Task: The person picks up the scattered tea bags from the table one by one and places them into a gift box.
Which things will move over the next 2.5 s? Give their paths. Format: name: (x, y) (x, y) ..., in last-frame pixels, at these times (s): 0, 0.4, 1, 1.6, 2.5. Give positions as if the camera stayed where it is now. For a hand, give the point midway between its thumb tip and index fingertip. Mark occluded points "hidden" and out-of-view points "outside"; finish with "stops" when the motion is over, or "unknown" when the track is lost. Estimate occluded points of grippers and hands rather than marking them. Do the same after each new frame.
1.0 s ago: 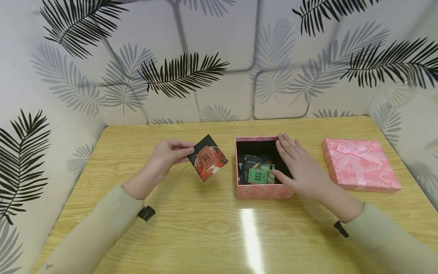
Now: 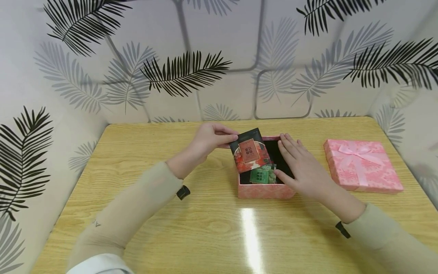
red and black tea bag: (249, 151) (256, 156) (259, 165) (258, 170) (258, 170)
left hand: (237, 136) (246, 141) (255, 147) (254, 146) (240, 145)

